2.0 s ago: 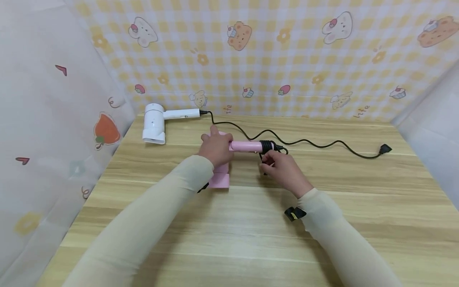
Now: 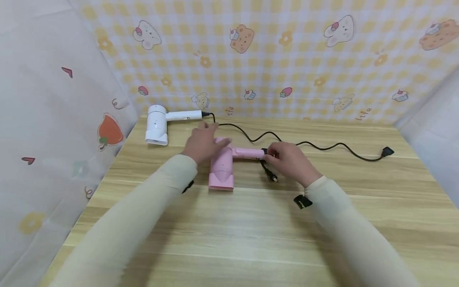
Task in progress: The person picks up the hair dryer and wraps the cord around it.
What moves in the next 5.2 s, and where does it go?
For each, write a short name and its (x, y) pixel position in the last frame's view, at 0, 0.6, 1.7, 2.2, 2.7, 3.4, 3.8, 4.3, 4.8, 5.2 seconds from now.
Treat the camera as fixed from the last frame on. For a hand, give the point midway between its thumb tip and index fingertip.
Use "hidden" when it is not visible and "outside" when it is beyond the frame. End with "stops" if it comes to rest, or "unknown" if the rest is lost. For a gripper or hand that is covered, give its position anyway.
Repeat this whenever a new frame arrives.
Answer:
white hair dryer with black cord: (166, 117) (166, 118) (180, 122) (195, 125) (196, 127) (199, 125) (198, 131) (192, 129) (192, 122) (194, 117)
left hand: (221, 131) (158, 122) (171, 131) (188, 137) (195, 127) (196, 124) (197, 130) (192, 129) (193, 123) (194, 115)
right hand: (264, 158) (238, 137) (234, 129) (237, 134) (245, 133) (261, 127) (269, 125) (268, 120) (276, 104) (285, 93)

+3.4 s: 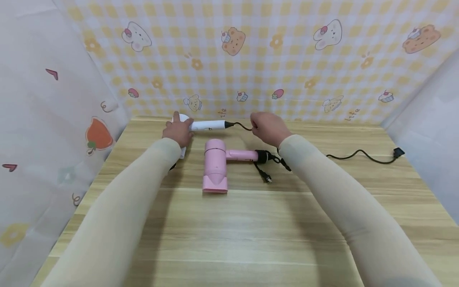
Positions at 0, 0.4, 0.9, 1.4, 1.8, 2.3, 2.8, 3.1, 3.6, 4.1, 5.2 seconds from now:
white hair dryer with black cord: (191, 127) (190, 133) (185, 132) (185, 124) (186, 119) (193, 122) (205, 134) (210, 142) (212, 149) (211, 149) (200, 147)
left hand: (189, 126) (190, 132) (184, 132) (185, 125) (187, 117) (194, 121) (207, 134) (213, 141) (215, 149) (215, 150) (201, 147)
right hand: (254, 128) (261, 126) (261, 122) (268, 106) (277, 95) (284, 101) (284, 102) (277, 107) (271, 114) (258, 132) (254, 158)

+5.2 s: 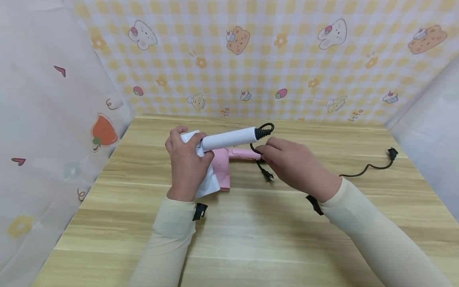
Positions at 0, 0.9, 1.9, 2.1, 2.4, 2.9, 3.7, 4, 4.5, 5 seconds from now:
white hair dryer with black cord: (204, 144) (214, 147) (215, 149) (213, 149) (213, 152) (212, 153) (213, 153) stops
left hand: (205, 145) (214, 148) (215, 150) (214, 150) (214, 154) (212, 155) (214, 154) stops
right hand: (258, 157) (266, 133) (266, 139) (265, 142) (265, 148) (264, 164) (274, 177) (274, 169) (271, 154) (268, 139)

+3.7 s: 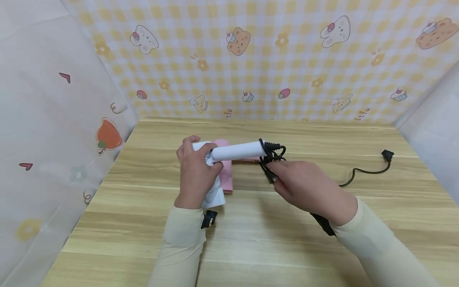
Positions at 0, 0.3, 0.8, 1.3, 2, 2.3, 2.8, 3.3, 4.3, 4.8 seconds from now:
right hand: (276, 179) (275, 171) (271, 156) (269, 140) (267, 137) (268, 139) (263, 146) (267, 152) (261, 169) (260, 176)

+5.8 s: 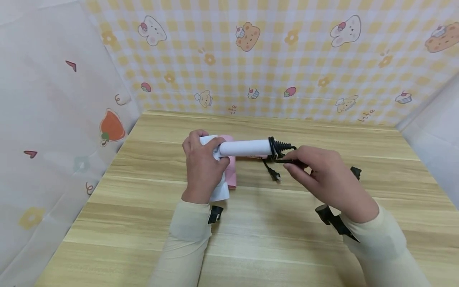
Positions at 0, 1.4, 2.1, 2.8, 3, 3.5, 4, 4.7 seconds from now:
right hand: (282, 168) (276, 138) (267, 157) (268, 171) (271, 180) (274, 179) (278, 171) (277, 151)

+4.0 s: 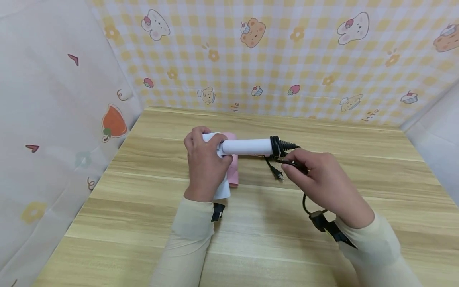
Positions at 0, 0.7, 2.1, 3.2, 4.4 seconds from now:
right hand: (283, 170) (282, 150) (274, 146) (270, 169) (273, 170)

